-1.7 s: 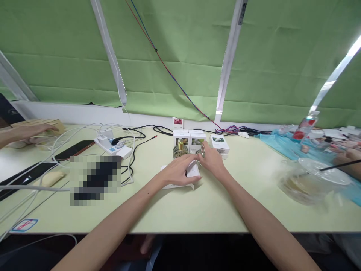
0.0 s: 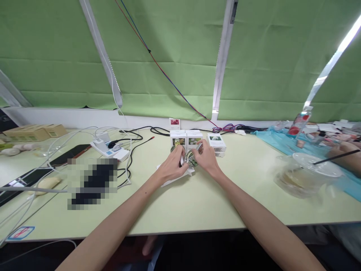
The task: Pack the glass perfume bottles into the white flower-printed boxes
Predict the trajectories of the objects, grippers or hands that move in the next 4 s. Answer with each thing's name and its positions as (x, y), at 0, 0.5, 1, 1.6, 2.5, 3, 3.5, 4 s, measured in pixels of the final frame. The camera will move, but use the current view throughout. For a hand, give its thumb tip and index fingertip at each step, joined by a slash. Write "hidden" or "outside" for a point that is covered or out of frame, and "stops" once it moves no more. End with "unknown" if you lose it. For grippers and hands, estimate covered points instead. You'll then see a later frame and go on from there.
right hand: (195, 149)/(195, 145) (194, 150)/(196, 147) (192, 151)/(195, 148) (189, 153)/(193, 150) (189, 151)/(191, 155) (189, 151)/(190, 155) (187, 156)/(190, 157) (187, 155)/(189, 157)

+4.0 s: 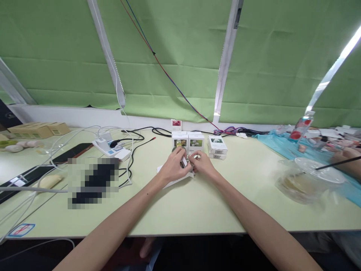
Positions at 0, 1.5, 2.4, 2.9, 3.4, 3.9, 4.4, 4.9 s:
white flower-printed box: (179, 172) (179, 172) (181, 171) (185, 167) stops
round glass perfume bottle: (191, 162) (190, 162) (192, 161) (195, 156) stops
left hand: (187, 163)/(184, 162) (188, 160)/(184, 160) (191, 158)/(186, 160) (196, 166)/(194, 157) (195, 171)/(192, 156) (194, 170)/(186, 156) stops
right hand: (188, 157)/(191, 158) (187, 161)/(189, 158) (188, 158)/(190, 156) (192, 152)/(196, 152) (194, 152)/(196, 151) stops

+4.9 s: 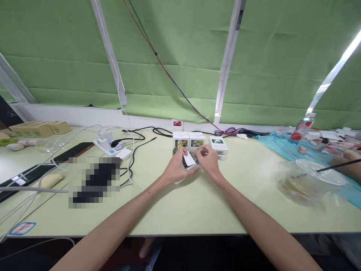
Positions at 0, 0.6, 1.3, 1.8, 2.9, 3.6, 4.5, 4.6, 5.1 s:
right hand: (196, 150)/(197, 152) (194, 151)/(194, 154) (192, 152)/(191, 156) (192, 152)/(190, 157) (193, 154)/(190, 158) (193, 151)/(191, 158) (195, 146)/(192, 153) (195, 146)/(192, 153) (200, 144)/(195, 150)

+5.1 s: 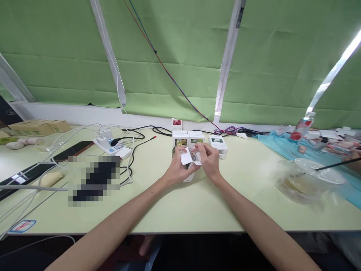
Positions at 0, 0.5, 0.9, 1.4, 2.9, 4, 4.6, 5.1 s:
right hand: (200, 143)/(194, 149) (206, 142)/(200, 144) (206, 142)/(201, 144) (203, 142)/(198, 147) (200, 141)/(196, 148) (198, 144)/(196, 151) stops

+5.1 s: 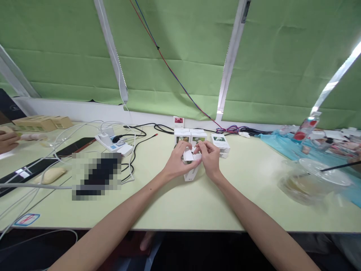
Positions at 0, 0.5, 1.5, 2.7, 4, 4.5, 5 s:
left hand: (198, 160)/(192, 151) (199, 160)/(194, 154) (198, 160)/(191, 154) (197, 159)/(192, 151) (195, 155)/(189, 148) (192, 156)/(188, 148) (188, 154)/(187, 147)
right hand: (200, 141)/(196, 148) (200, 142)/(196, 148) (198, 142)/(195, 149) (199, 143)/(196, 148) (200, 141)/(197, 145) (198, 142)/(193, 147) (192, 153)/(189, 149)

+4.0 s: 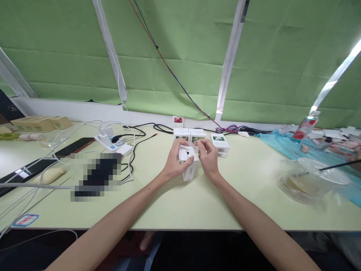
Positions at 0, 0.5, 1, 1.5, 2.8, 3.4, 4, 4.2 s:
left hand: (195, 155)/(189, 148) (191, 155)/(187, 148) (187, 154)/(186, 147) (191, 150)/(185, 140) (187, 151)/(191, 145) (186, 152)/(189, 146) stops
right hand: (199, 141)/(196, 145) (197, 142)/(193, 147) (191, 152)/(189, 148) (190, 152)/(188, 149) (188, 153)/(188, 147) stops

